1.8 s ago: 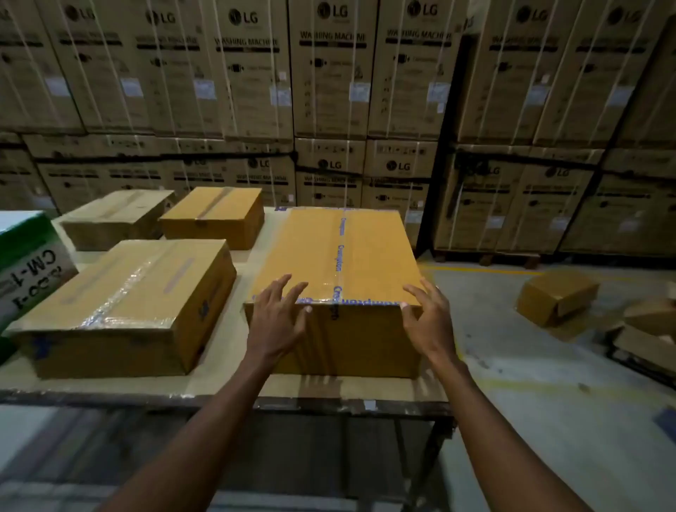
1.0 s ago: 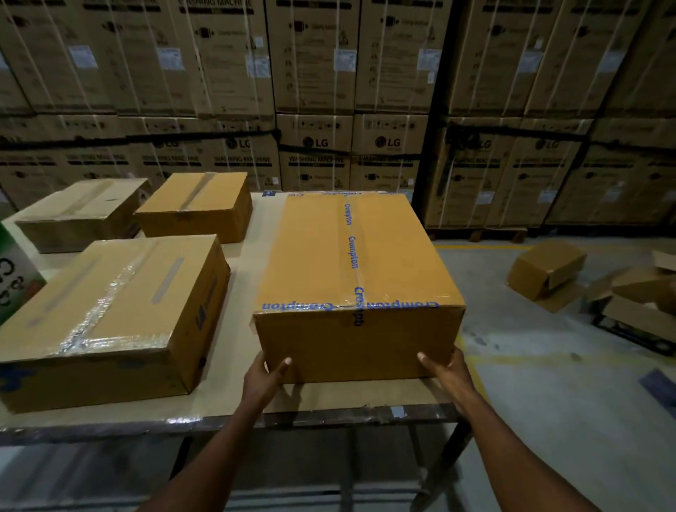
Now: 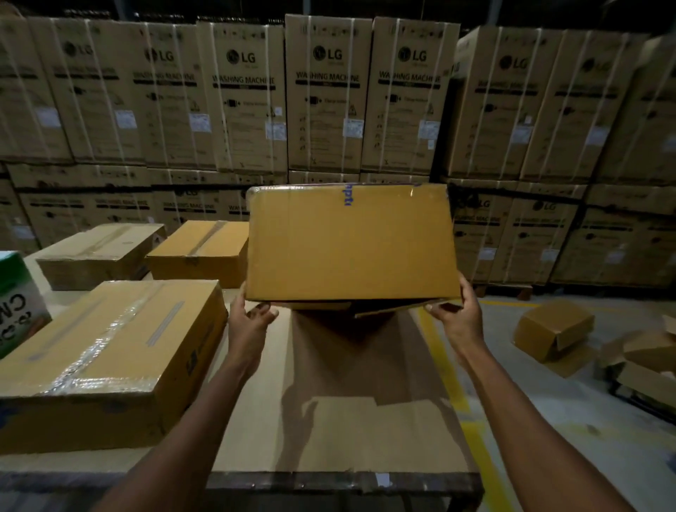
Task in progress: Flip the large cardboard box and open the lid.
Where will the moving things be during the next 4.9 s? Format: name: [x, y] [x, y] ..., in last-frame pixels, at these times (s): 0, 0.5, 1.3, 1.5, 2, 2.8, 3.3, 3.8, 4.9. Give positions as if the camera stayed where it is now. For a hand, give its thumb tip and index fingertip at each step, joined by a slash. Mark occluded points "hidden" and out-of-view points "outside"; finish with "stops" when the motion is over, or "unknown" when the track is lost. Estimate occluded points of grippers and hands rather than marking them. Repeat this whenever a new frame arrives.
large orange-brown cardboard box: [352, 248] [349, 259] [348, 277] [349, 279] [345, 268] [341, 327] [371, 350] [387, 367] [387, 371]
left hand: [276, 313]/[250, 282] [290, 231]/[232, 193] [296, 274]/[251, 246] [297, 313]/[259, 294] [291, 308]/[265, 288] [272, 321]/[258, 317] [288, 356]/[281, 349] [294, 375]/[289, 368] [295, 375]/[290, 367]
right hand: [427, 306]/[455, 276] [438, 203]/[465, 188] [403, 276]/[440, 262] [395, 328]/[424, 314] [403, 298]/[427, 300] [410, 323]/[420, 328] [462, 360]/[458, 363] [483, 375]/[482, 373] [488, 376]/[481, 373]

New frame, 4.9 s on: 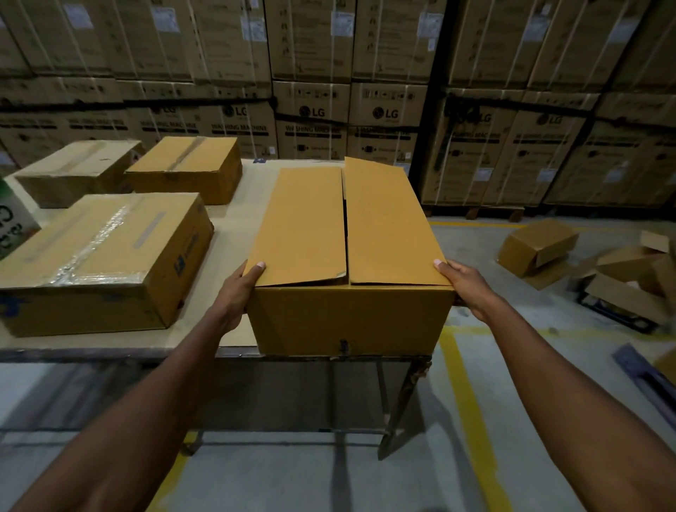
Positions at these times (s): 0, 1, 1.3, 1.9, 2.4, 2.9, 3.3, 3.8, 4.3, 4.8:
large orange-brown cardboard box: [348, 259] [353, 260] [354, 263] [360, 264] [356, 266] [361, 266] [350, 269] [342, 264] [334, 266] [347, 271]
left hand: [262, 261]/[261, 258] [260, 254]/[244, 245] [316, 269]/[292, 240] [253, 238]/[248, 230] [226, 274]/[238, 287] [259, 251]/[262, 272] [334, 265]/[348, 254] [458, 226]/[463, 210] [467, 281]/[450, 290] [321, 239]/[318, 230]
right hand: [437, 261]/[434, 261] [429, 248]/[437, 234] [342, 214]/[354, 202] [284, 152]/[272, 160] [220, 247]/[222, 237] [297, 221]/[298, 211] [348, 231]/[346, 223] [440, 179]/[453, 161] [465, 251]/[478, 253] [396, 235]/[396, 226]

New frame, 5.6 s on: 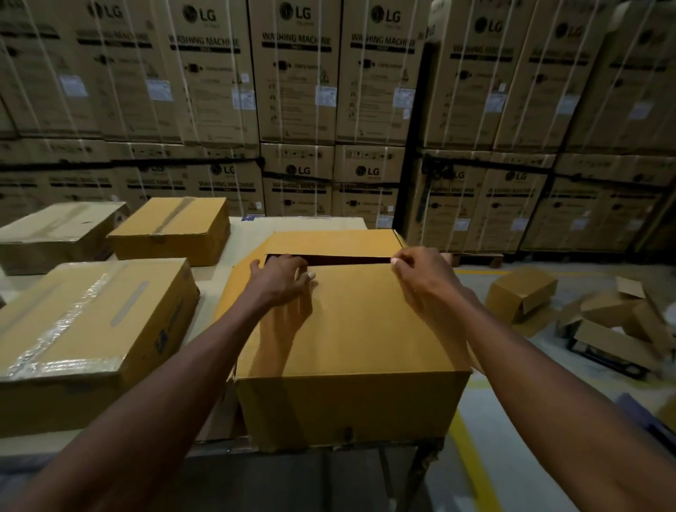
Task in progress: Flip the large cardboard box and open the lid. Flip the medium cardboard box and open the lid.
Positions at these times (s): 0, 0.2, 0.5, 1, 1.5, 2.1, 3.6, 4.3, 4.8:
large orange-brown cardboard box: [349, 338] [348, 339] [343, 328] [339, 339] [338, 343] [338, 343] [337, 306] [339, 333] [339, 333]
left hand: [312, 270]/[306, 266] [313, 258]/[305, 254] [306, 289]/[293, 292] [344, 419]/[330, 421] [350, 355]/[341, 343] [324, 279]/[316, 265] [310, 245]/[308, 226] [301, 263]/[297, 251] [287, 312]/[279, 295]
right hand: [396, 257]/[392, 262] [409, 244]/[408, 247] [422, 275]/[421, 276] [408, 406]/[412, 405] [388, 346]/[385, 322] [357, 285]/[359, 265] [359, 246]/[363, 226] [372, 272]/[379, 255] [374, 305]/[378, 285]

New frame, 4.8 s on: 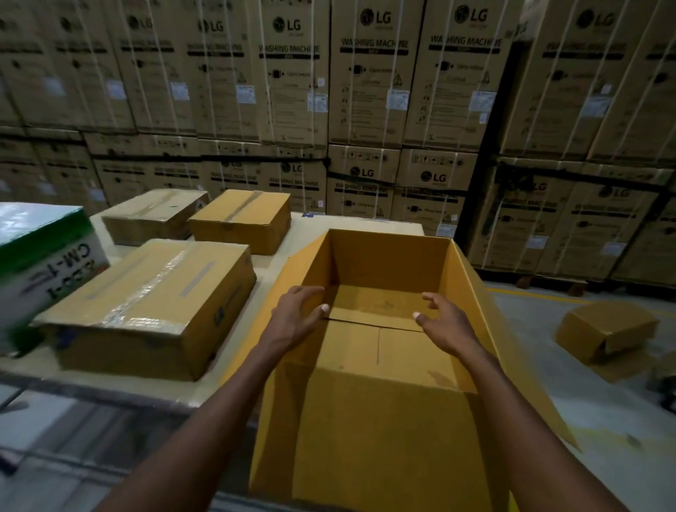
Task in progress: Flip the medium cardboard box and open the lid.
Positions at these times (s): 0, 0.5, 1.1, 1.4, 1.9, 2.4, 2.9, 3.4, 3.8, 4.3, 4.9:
medium tan cardboard box with blue logo: [153, 306] [153, 306] [153, 306] [167, 308] [183, 311] [188, 311] [195, 293] [195, 242] [187, 270] [210, 277] [214, 273]
left hand: [328, 305]/[323, 288] [182, 356]/[183, 340] [81, 366]/[83, 349] [89, 321]/[89, 303] [79, 309]/[63, 296] [60, 332]/[55, 330] [46, 304]/[49, 281] [53, 231]/[36, 203] [44, 204]/[47, 191] [87, 280]/[86, 266] [91, 276]/[93, 270]
right hand: [416, 312]/[424, 292] [267, 330]/[268, 314] [148, 362]/[159, 345] [159, 326]/[188, 306] [162, 313]/[197, 306] [141, 357]/[185, 348] [180, 307]/[201, 303] [172, 242]/[193, 223] [162, 220]/[194, 206] [175, 284]/[219, 281] [192, 279]/[214, 282]

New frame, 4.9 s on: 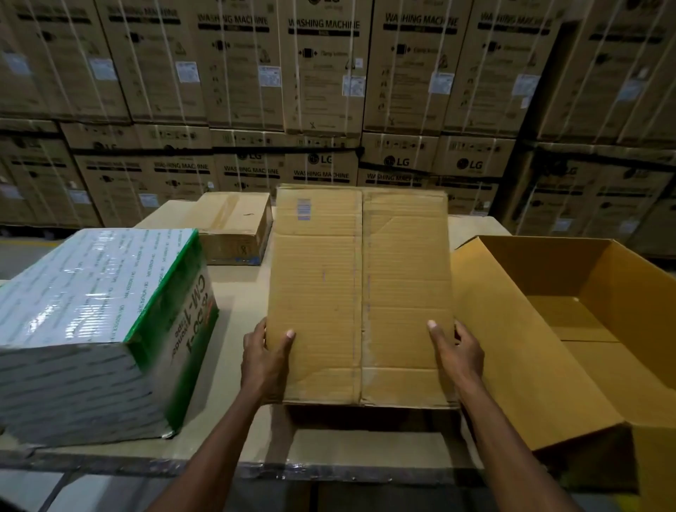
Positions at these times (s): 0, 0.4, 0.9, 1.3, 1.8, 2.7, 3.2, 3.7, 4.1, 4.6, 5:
medium tan cardboard box with blue logo: [362, 298] [358, 356] [358, 355] [361, 354] [336, 360] [344, 353] [358, 357] [362, 357] [358, 353] [363, 355] [363, 380]
left hand: [294, 328]/[275, 317] [287, 345]/[279, 353] [338, 391]/[307, 346] [309, 394]/[282, 360] [237, 390]/[249, 385] [367, 390]/[362, 379] [477, 380]/[486, 358] [464, 396]/[461, 375] [354, 355]/[354, 341] [344, 335]/[344, 331] [355, 337]/[351, 320]
right hand: [433, 321]/[442, 319] [431, 345]/[444, 338] [363, 347]/[364, 333] [331, 315]/[327, 316] [235, 386]/[236, 358] [360, 363]/[358, 348] [452, 318]/[458, 314] [473, 364]/[485, 356] [403, 353]/[400, 344] [397, 334]/[392, 335] [418, 321]/[420, 324]

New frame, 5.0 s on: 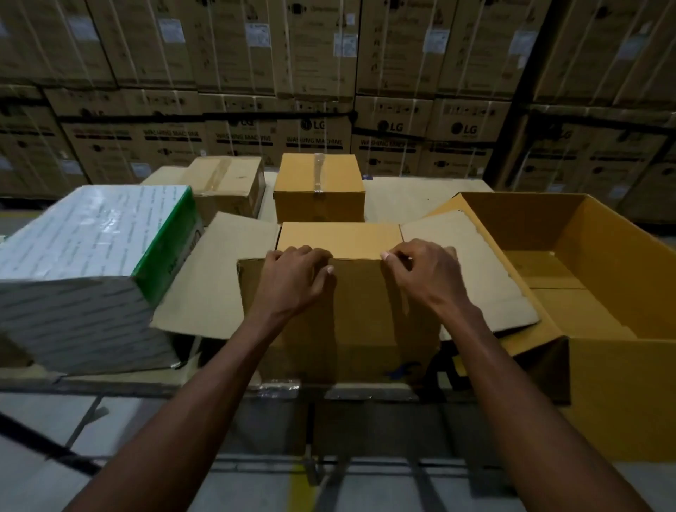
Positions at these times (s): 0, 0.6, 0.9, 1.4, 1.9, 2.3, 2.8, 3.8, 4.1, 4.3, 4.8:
medium tan cardboard box with blue logo: [340, 301] [333, 326] [338, 318] [346, 308] [346, 300] [340, 275] [338, 279] [345, 303] stops
left hand: [332, 265]/[330, 253] [338, 429]/[324, 382] [329, 383]/[324, 367] [344, 303]/[337, 302] [334, 269]/[325, 251] [329, 223]/[321, 194] [323, 233]/[320, 215] [301, 291]/[294, 281] [276, 317]/[267, 306] [265, 322]/[254, 306] [252, 336]/[238, 304]
right hand: [387, 250]/[390, 255] [370, 370]/[377, 372] [357, 370]/[363, 376] [357, 299]/[360, 284] [355, 282]/[360, 254] [349, 228]/[355, 194] [345, 238]/[348, 217] [393, 291]/[396, 271] [422, 318]/[429, 295] [430, 329]/[438, 304] [439, 321]/[460, 295]

